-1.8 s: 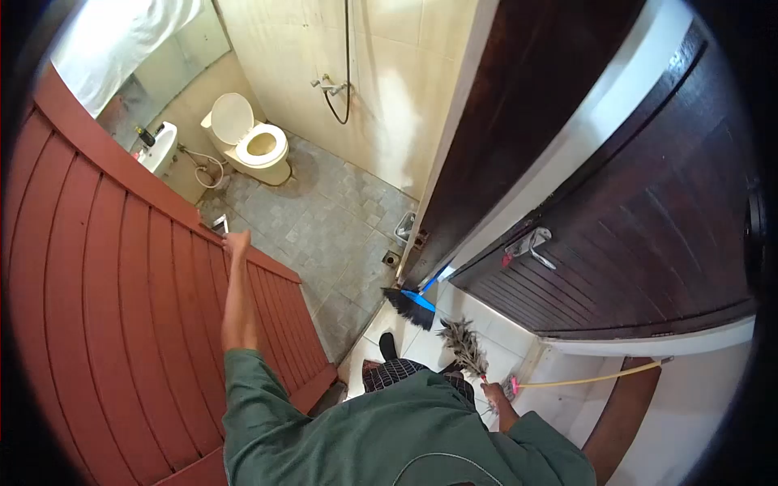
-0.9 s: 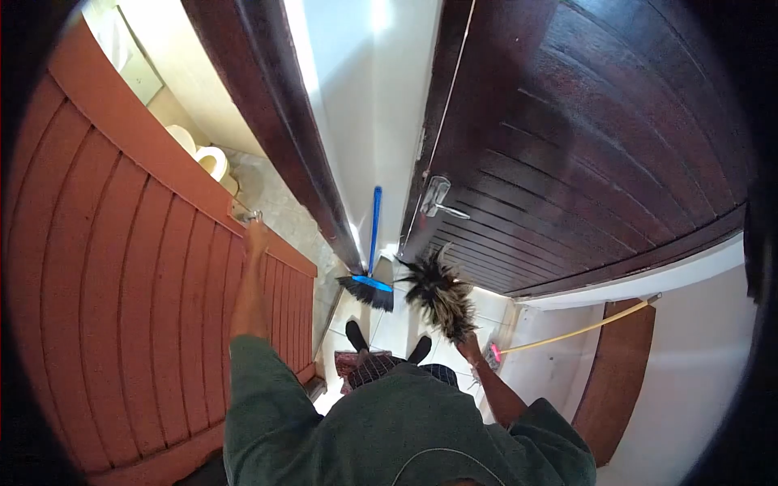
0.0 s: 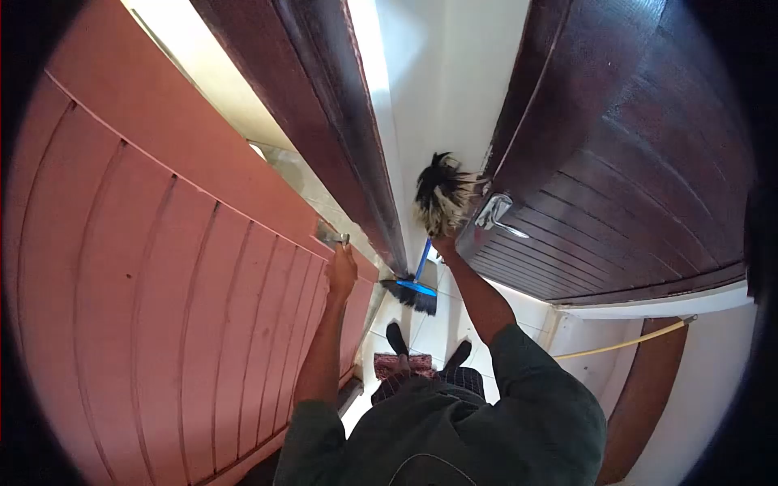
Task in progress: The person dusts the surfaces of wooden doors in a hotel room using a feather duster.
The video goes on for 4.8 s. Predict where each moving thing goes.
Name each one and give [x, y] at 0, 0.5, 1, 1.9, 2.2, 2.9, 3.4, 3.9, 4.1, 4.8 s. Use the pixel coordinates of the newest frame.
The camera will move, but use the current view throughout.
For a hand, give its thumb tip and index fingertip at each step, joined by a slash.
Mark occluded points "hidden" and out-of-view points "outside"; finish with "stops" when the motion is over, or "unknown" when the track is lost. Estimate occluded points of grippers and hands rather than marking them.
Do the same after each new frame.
feather duster: [442, 198] [440, 197] [445, 214] [469, 293] [501, 248] [667, 337] [683, 321] hidden hidden hidden
red-brown paneled door: [188, 304] [191, 302] [196, 298] [178, 279] [200, 226] [170, 95] stops
blue broom with black bristles: [418, 273] [438, 281] [435, 278] [453, 275] stops
left hand: [350, 247]/[344, 252] [357, 251]/[351, 256] [372, 261]/[365, 260] [370, 264]/[370, 261] [370, 266]/[362, 257] [462, 298]/[443, 265] [527, 352]/[530, 323] [513, 343]/[520, 315] [499, 345]/[506, 314] [514, 334]/[521, 320]
right hand: [426, 230]/[427, 220] [441, 235]/[445, 225] [452, 261]/[453, 249] [476, 340]/[474, 332] [506, 312]/[514, 300] [610, 375]/[605, 369] [635, 327]/[627, 321] [715, 287]/[706, 286] [719, 289]/[709, 290] [720, 296]/[709, 299]

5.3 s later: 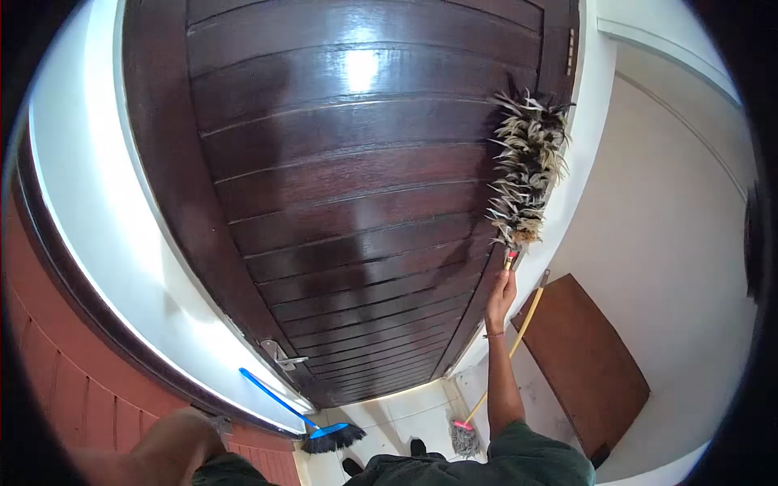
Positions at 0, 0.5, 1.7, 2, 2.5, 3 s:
feather duster: [525, 180] [534, 186] [534, 204] [493, 187] [540, 148] [510, 112]
left hand: [142, 440]/[52, 377] [198, 342]/[154, 282] [272, 335]/[245, 309] [297, 331]/[279, 312] [344, 327]/[333, 313] [312, 318]/[306, 307]
right hand: [506, 271]/[498, 281] [511, 271]/[504, 283] [509, 283]/[500, 290] [497, 279]/[490, 287] [513, 234]/[506, 243] [516, 207]/[510, 214]

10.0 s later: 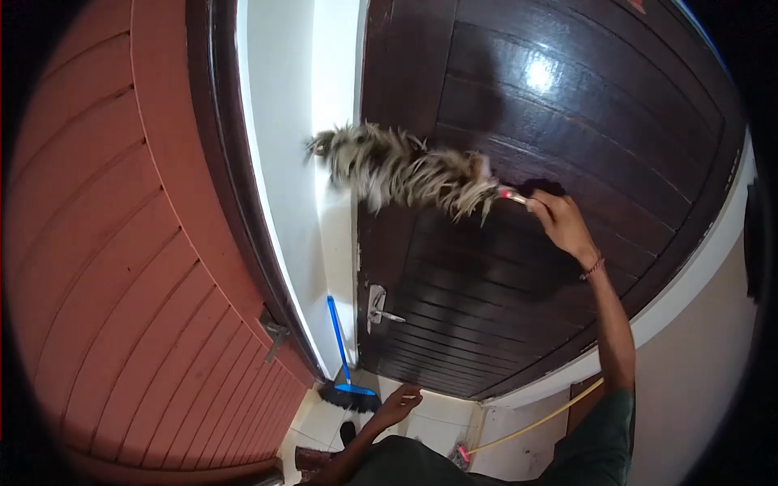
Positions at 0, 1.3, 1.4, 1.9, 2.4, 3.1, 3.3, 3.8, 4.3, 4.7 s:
feather duster: [416, 174] [403, 282] [400, 301] [423, 286] [434, 230] [443, 128] [633, 95] [684, 125] [704, 154] [725, 181]
left hand: [421, 399]/[419, 389] [416, 394]/[414, 386] [417, 394]/[416, 387] [421, 392]/[421, 384] [423, 393]/[423, 386] [429, 388]/[430, 381] [428, 390]/[433, 379] [432, 394]/[435, 384] [441, 398]/[443, 392] [449, 401]/[447, 393]
right hand: [535, 197]/[537, 203] [469, 323]/[472, 329] [470, 325]/[473, 329] [498, 313]/[500, 315] [515, 277]/[515, 282] [532, 212]/[532, 218] [570, 183]/[561, 187] [613, 165]/[598, 165] [645, 184]/[633, 186] [679, 207]/[667, 210]

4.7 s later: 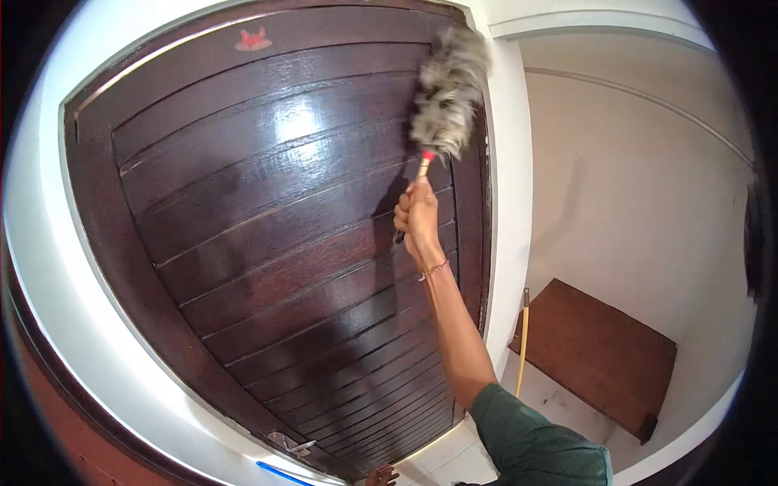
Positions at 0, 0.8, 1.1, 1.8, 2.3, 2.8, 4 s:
feather duster: [447, 103] [473, 138] [348, 165] [381, 188] [409, 194] [423, 208] [316, 415]
right hand: [415, 180]/[404, 197] [435, 214]/[423, 229] [412, 254]/[410, 264] [431, 278]/[424, 292] [412, 300]/[406, 311] [382, 309]/[376, 319] [377, 382]/[380, 380]

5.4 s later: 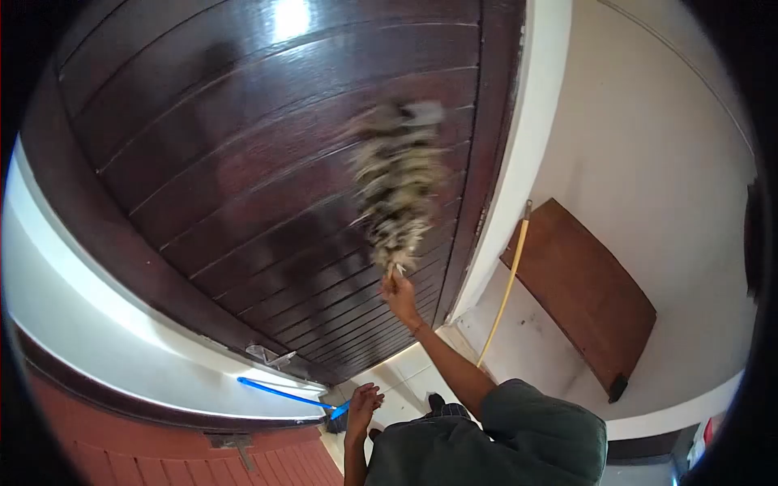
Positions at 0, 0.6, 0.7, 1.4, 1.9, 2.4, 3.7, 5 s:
feather duster: [397, 192] [285, 258] [295, 246] [404, 148] [360, 172] [458, 243] [449, 226] [326, 273]
right hand: [385, 289]/[381, 282] [380, 277]/[375, 274] [384, 270]/[383, 268] [400, 241]/[398, 244] [398, 248]/[397, 253] [393, 268]/[389, 273] [385, 284]/[383, 290] [403, 278]/[406, 280]

